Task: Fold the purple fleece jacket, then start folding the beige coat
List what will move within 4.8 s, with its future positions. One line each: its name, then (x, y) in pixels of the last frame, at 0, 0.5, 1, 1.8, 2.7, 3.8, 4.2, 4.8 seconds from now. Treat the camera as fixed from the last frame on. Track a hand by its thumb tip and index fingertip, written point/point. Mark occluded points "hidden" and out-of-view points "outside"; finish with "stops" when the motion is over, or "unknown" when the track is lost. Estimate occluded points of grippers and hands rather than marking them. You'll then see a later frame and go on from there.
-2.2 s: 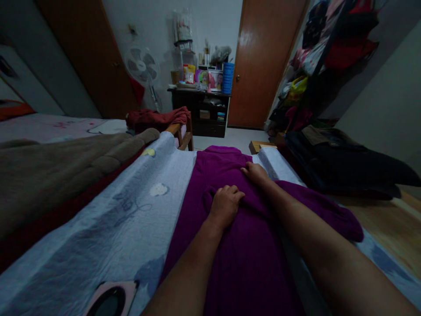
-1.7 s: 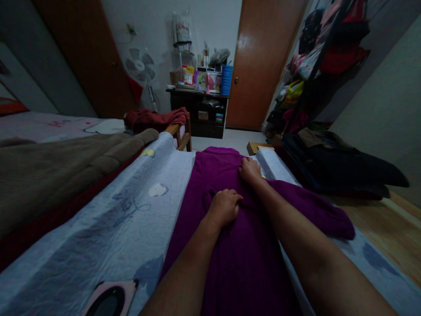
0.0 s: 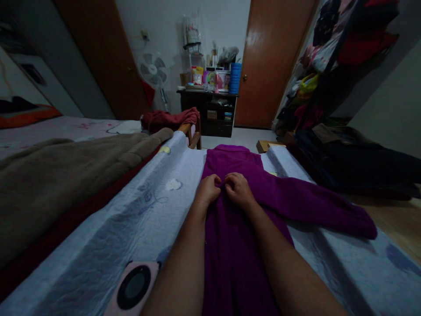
left hand: (216, 189)/(221, 183) (217, 185)/(221, 183) (216, 186)/(222, 184) (218, 185)/(220, 182) (219, 189)/(222, 187) (222, 189)/(223, 185) (221, 187)/(222, 186) (227, 192)/(223, 187)

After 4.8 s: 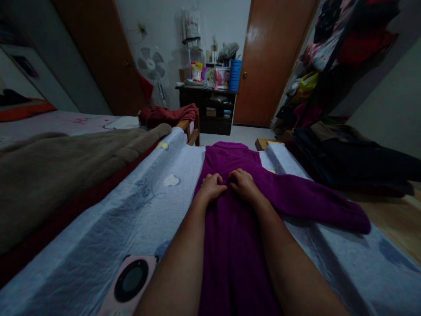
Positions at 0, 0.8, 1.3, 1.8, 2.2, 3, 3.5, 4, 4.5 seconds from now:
left hand: (225, 188)/(221, 183) (225, 185)/(226, 181) (226, 186)/(225, 181) (224, 181)/(225, 179) (223, 180)/(226, 178) (230, 177)/(228, 180) (229, 179)/(229, 180) (229, 185)/(226, 182) (232, 194)/(229, 198)
right hand: (233, 184)/(228, 179) (233, 181)/(228, 176) (231, 180)/(228, 179) (232, 179)/(228, 177) (231, 180)/(230, 181) (234, 173)/(234, 181) stops

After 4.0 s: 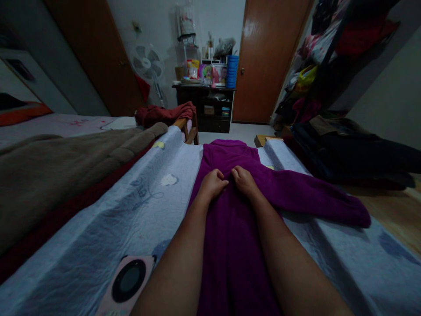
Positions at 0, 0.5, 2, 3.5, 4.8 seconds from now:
left hand: (226, 183)/(224, 180) (230, 191)/(227, 196) (228, 184)/(225, 178) (225, 184)/(227, 176) (225, 184)/(228, 175)
right hand: (232, 170)/(231, 176) (232, 170)/(231, 177) (237, 178)/(230, 177) (237, 175)/(236, 169) (234, 175)/(239, 167)

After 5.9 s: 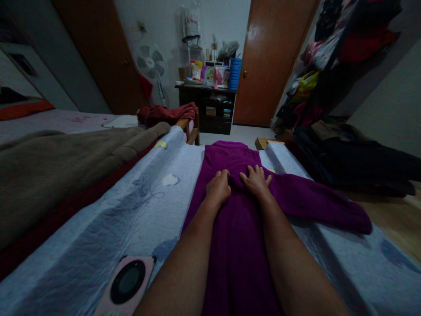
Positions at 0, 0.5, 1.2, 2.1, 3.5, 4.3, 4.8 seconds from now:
left hand: (226, 186)/(229, 176) (226, 185)/(229, 176) (225, 185)/(232, 179) (228, 174)/(228, 180) (232, 184)/(237, 177) (230, 183)/(234, 178) (241, 186)/(246, 182)
right hand: (241, 173)/(248, 167) (235, 176)/(234, 169) (233, 170)/(239, 162) (238, 166)/(247, 161) (241, 174)/(238, 170) (251, 192)/(248, 190) (252, 189)/(250, 189)

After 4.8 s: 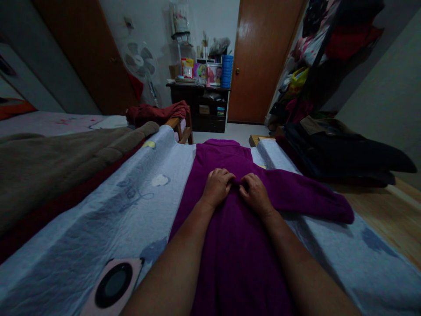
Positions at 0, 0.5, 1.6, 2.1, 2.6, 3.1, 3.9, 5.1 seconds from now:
purple fleece jacket: (227, 212) (227, 212) (229, 214) (229, 216) (230, 218) stops
left hand: (231, 183)/(236, 179) (231, 181)/(236, 177) (235, 184)/(239, 182) (241, 187)/(244, 187) stops
right hand: (242, 185)/(240, 186) (243, 186)/(243, 187) (252, 187)/(249, 189) (260, 189)/(253, 186) (275, 193)/(270, 194) (290, 203)/(282, 193) (294, 201)/(289, 200) (308, 187)/(299, 186)

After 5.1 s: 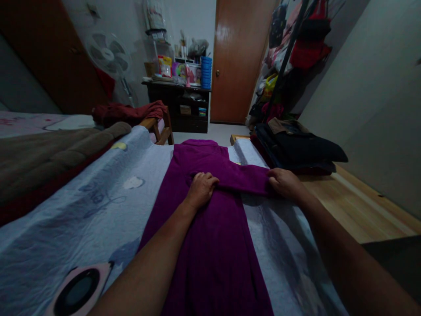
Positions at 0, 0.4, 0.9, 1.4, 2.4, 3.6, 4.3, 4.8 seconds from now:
purple fleece jacket: (207, 212) (207, 212) (207, 212) (206, 212) (204, 212) (202, 221) (198, 226) (199, 225)
left hand: (215, 185)/(219, 183) (215, 184)/(219, 183) (218, 186)/(221, 185) (183, 167)/(189, 164) (193, 182)/(193, 176) (190, 179)/(192, 175) (192, 192)/(193, 176) (196, 196)/(194, 178)
right hand: (271, 178)/(265, 178) (257, 170)/(261, 170) (252, 178)/(250, 171) unknown

